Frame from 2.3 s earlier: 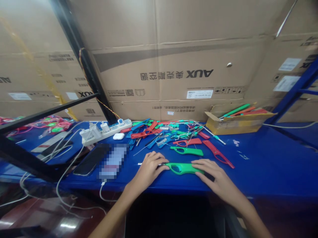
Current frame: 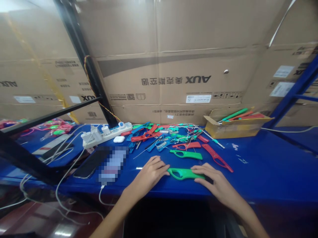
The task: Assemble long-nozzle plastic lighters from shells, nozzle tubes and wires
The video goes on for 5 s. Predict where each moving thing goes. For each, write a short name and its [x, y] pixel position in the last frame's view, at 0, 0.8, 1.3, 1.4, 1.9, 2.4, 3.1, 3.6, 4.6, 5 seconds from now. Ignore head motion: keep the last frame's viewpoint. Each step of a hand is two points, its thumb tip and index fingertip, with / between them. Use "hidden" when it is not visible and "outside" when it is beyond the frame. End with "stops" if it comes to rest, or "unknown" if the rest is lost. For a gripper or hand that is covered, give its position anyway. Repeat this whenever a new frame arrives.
left hand: [170, 174]/[171, 168] [171, 174]/[173, 167] [175, 179]/[177, 168] [178, 183]/[180, 169] [182, 184]/[183, 174] [183, 184]/[184, 174] [182, 184]/[183, 174] [180, 181]/[185, 172] stops
right hand: [194, 179]/[190, 174] [195, 178]/[189, 172] [194, 175]/[192, 176] [194, 176]/[191, 177] [223, 161]/[222, 155] [249, 158]/[249, 162] unknown

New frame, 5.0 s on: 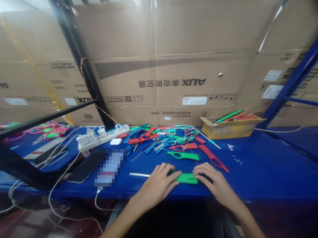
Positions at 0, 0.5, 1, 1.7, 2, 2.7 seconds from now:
right hand: [196, 175]/[194, 179] [199, 167]/[196, 160] [203, 164]/[201, 164] [205, 162]/[212, 151] [203, 164]/[209, 153] [200, 163]/[203, 152]

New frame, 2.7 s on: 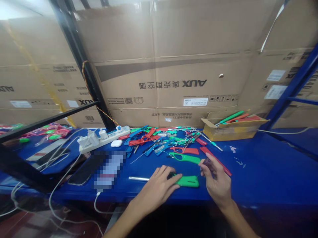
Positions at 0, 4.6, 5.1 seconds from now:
small purple screwdriver: [208, 165] [201, 169] [202, 169]
right hand: [201, 166]/[204, 155] [201, 169]/[198, 158] [203, 168]/[200, 160]

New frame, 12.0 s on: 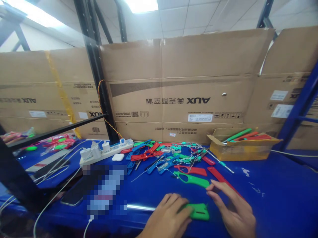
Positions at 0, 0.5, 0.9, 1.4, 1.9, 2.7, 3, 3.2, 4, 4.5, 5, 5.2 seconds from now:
right hand: [212, 193]/[210, 183] [213, 192]/[209, 183] [211, 193]/[207, 183] [216, 195]/[207, 183] [214, 194]/[209, 179] [212, 194]/[208, 183] [213, 193]/[209, 181] [215, 194]/[208, 182] [215, 196]/[208, 183] [220, 196]/[211, 184] [218, 194]/[210, 181] [212, 196]/[209, 186]

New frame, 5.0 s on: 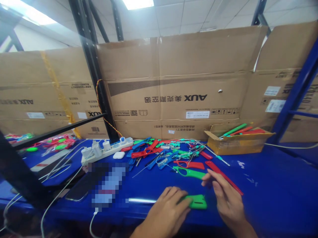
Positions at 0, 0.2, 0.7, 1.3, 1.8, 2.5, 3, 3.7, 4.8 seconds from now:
small purple screwdriver: [209, 185] [210, 187] [210, 188] [209, 185] [209, 186] [208, 187] [209, 187] [209, 186] [217, 184]
right hand: [214, 184]/[206, 173] [209, 186]/[206, 177] [210, 186]/[207, 176] [213, 186]/[205, 175] [215, 185]/[207, 175] [207, 186]/[203, 177] [207, 187]/[204, 177] [214, 187]/[205, 174] [217, 185]/[211, 170]

